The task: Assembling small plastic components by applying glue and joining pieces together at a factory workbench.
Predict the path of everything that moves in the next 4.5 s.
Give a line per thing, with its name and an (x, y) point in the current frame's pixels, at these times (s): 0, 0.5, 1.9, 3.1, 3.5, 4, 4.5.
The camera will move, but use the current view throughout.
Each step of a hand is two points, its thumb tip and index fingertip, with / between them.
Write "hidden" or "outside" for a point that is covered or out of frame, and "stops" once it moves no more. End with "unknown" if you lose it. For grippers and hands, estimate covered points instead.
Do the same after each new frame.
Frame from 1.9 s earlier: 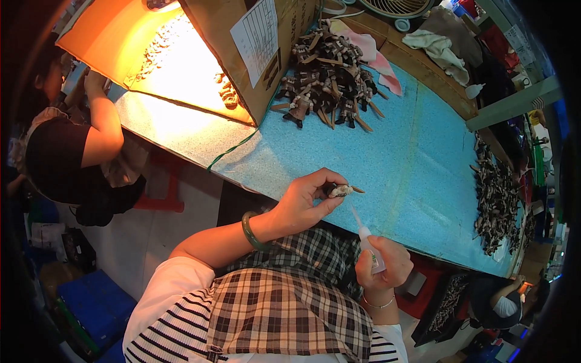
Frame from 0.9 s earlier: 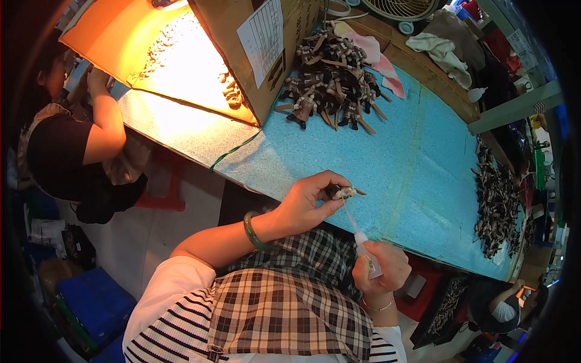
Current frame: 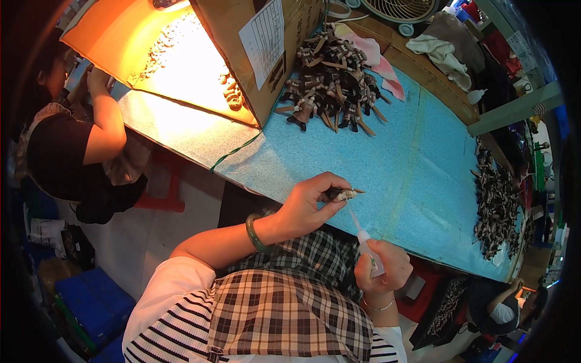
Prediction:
small white glue bottle with thin nozzle: (369, 252) hidden (375, 248) (368, 249) (369, 251) (448, 220) (463, 193)

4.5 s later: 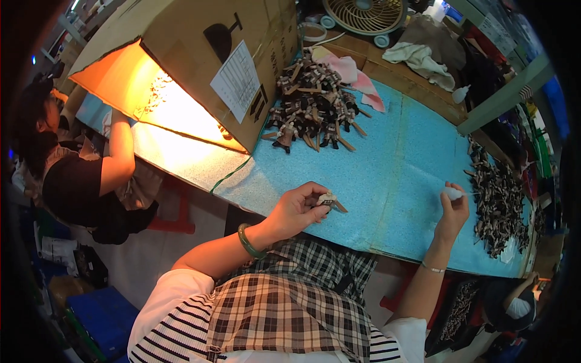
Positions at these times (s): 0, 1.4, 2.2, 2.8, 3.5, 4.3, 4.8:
small brown and white plastic figurine: (325, 200) (171, 210) (186, 207) (301, 209) (347, 213) (353, 207) (353, 207)
small grey plastic collar piece: hidden hidden hidden (318, 209) (359, 215) (361, 209) (358, 207)
left hand: (327, 209)/(330, 197) (177, 214)/(171, 206) (192, 212)/(187, 202) (300, 219)/(298, 199) (347, 220)/(350, 206) (351, 216)/(353, 202) (346, 209)/(353, 189)
right hand: (444, 192)/(452, 183) (206, 86)/(208, 82) (198, 76)/(202, 72) (325, 217)/(326, 207) (365, 223)/(363, 218) (368, 218)/(365, 213) (363, 216)/(363, 212)

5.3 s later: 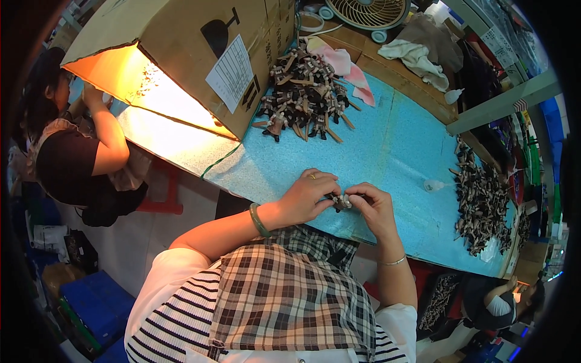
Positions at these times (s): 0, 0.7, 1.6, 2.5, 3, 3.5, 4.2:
small grey plastic collar piece: (346, 201) (347, 203) (348, 203) (349, 190) (347, 187) (346, 189) (344, 191)
right hand: (350, 198)/(347, 193) (347, 201)/(349, 198) (349, 199)/(349, 193) (356, 207)/(354, 193) (361, 205)/(353, 191) (356, 208)/(354, 194) (356, 210)/(350, 197)

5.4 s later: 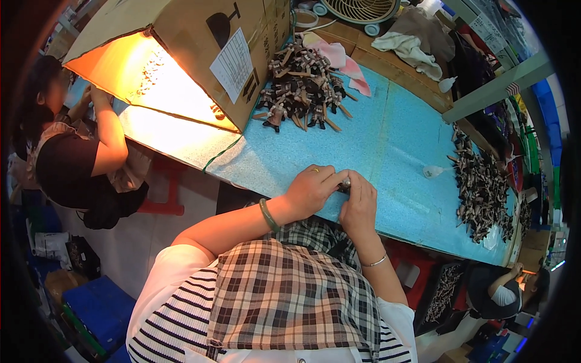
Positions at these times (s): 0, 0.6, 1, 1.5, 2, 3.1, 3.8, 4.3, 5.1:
small grey plastic collar piece: (347, 182) (352, 173) (352, 171) (351, 173) (350, 173) (345, 174) (347, 175) (344, 174) (346, 179)
left hand: (336, 189)/(347, 175) (339, 181)/(348, 170) (339, 178)/(347, 169) (339, 179)/(346, 171) (337, 178)/(343, 169) (332, 183)/(342, 167) (330, 188)/(340, 167) (331, 188)/(338, 161) (334, 187)/(342, 170)
right hand: (353, 196)/(352, 170) (356, 192)/(358, 177) (361, 186)/(358, 171) (361, 188)/(352, 175) (362, 187)/(359, 175) (358, 181)/(359, 170) (343, 186)/(351, 169) (347, 189)/(349, 163) (336, 186)/(346, 173)

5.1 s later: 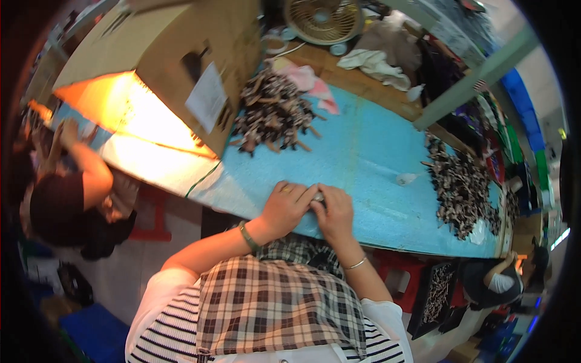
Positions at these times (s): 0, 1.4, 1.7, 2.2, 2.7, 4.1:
small grey plastic collar piece: (320, 196) (308, 198) (311, 198) (317, 200) stops

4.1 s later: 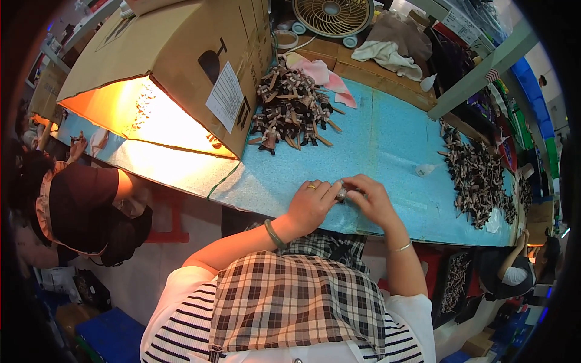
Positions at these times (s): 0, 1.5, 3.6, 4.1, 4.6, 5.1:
left hand: (333, 201)/(339, 183) (329, 196)/(334, 177) (322, 196)/(333, 185) stops
right hand: (346, 197)/(343, 183) (333, 194)/(344, 181) stops

